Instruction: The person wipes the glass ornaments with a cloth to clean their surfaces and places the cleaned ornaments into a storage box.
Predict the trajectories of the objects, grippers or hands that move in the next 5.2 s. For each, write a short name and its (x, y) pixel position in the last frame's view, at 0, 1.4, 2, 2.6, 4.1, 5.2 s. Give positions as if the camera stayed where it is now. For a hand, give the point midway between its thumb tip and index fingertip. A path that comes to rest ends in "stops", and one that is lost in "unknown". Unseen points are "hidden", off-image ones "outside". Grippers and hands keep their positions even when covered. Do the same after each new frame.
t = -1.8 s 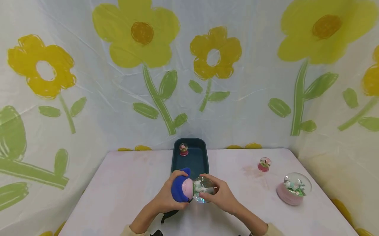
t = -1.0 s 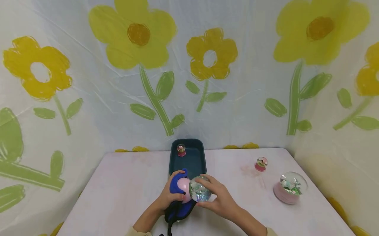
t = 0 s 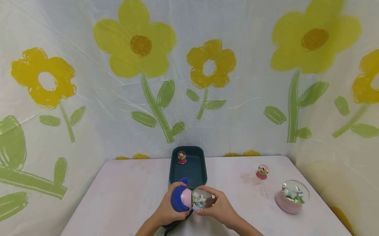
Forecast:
medium snow globe with pink base: (196, 199) (198, 196) (196, 196) (196, 195) (196, 154) (193, 154)
left hand: (194, 197) (195, 197) (192, 188) (192, 195) (189, 195) (186, 193)
right hand: (203, 199) (206, 190) (202, 204) (203, 192) (202, 147) (199, 148)

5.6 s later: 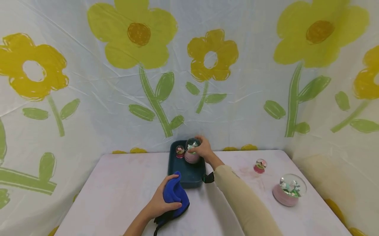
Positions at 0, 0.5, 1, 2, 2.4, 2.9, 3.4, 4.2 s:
blue cleaning cloth: (175, 195) (175, 197) (176, 199) (178, 200) stops
left hand: (185, 188) (186, 188) (188, 191) (190, 193) stops
right hand: (198, 144) (197, 145) (197, 147) (197, 145) (199, 144) (218, 144) (264, 150) (311, 183)

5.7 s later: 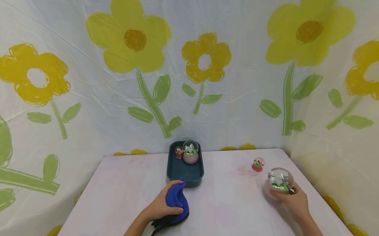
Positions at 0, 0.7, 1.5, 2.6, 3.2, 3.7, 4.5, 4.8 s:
blue cleaning cloth: (176, 201) (178, 194) (183, 189) (181, 197) (178, 192) (176, 188) stops
large snow globe with pink base: (279, 184) (243, 173) (204, 184) (196, 189) (192, 188) (191, 184) (188, 179) (190, 179)
left hand: (188, 193) (188, 185) (195, 178) (189, 172) (188, 176) (189, 180) stops
right hand: (284, 186) (249, 177) (212, 188) (207, 193) (203, 193) (204, 187) (198, 187) (202, 177)

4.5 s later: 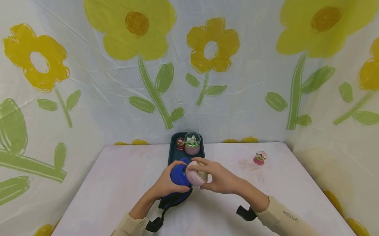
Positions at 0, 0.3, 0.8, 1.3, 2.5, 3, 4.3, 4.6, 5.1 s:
large snow globe with pink base: (191, 174) (193, 173) (192, 175) (194, 176) (193, 180) (190, 175) (190, 173) (187, 168) (195, 181)
left hand: (193, 176) (192, 174) (189, 166) (192, 174) (191, 177) (189, 170) (185, 167) (182, 163) (192, 177)
right hand: (201, 180) (204, 171) (203, 180) (205, 174) (205, 175) (198, 179) (204, 170) (202, 170) (207, 177)

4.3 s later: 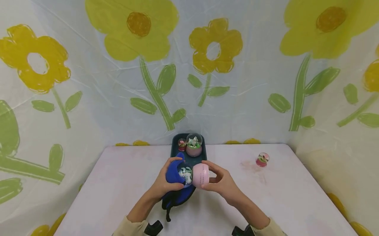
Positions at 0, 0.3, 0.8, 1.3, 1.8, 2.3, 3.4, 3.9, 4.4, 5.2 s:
blue cleaning cloth: (175, 180) (178, 180) (179, 187) (180, 189) (180, 189) (182, 189) (180, 190) (181, 198) stops
large snow globe with pink base: (193, 176) (190, 171) (198, 184) (195, 182) (200, 187) (200, 184) (199, 186) (197, 189) stops
left hand: (188, 170) (185, 165) (195, 180) (190, 175) (196, 188) (196, 182) (195, 182) (192, 179) (193, 183) (190, 180)
right hand: (207, 173) (205, 173) (211, 180) (209, 180) (213, 182) (212, 178) (211, 178) (208, 192) (209, 189) (208, 193)

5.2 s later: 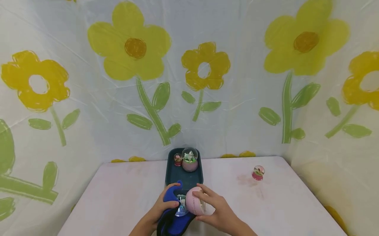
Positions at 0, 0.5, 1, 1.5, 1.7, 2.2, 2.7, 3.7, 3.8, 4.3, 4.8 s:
left hand: (185, 192) (190, 197) (189, 196) (185, 194) (186, 195) (189, 200) (189, 201) (191, 197) (190, 198) (188, 193) (190, 194)
right hand: (202, 205) (206, 201) (205, 196) (200, 210) (201, 210) (204, 200) (204, 198) (206, 196) stops

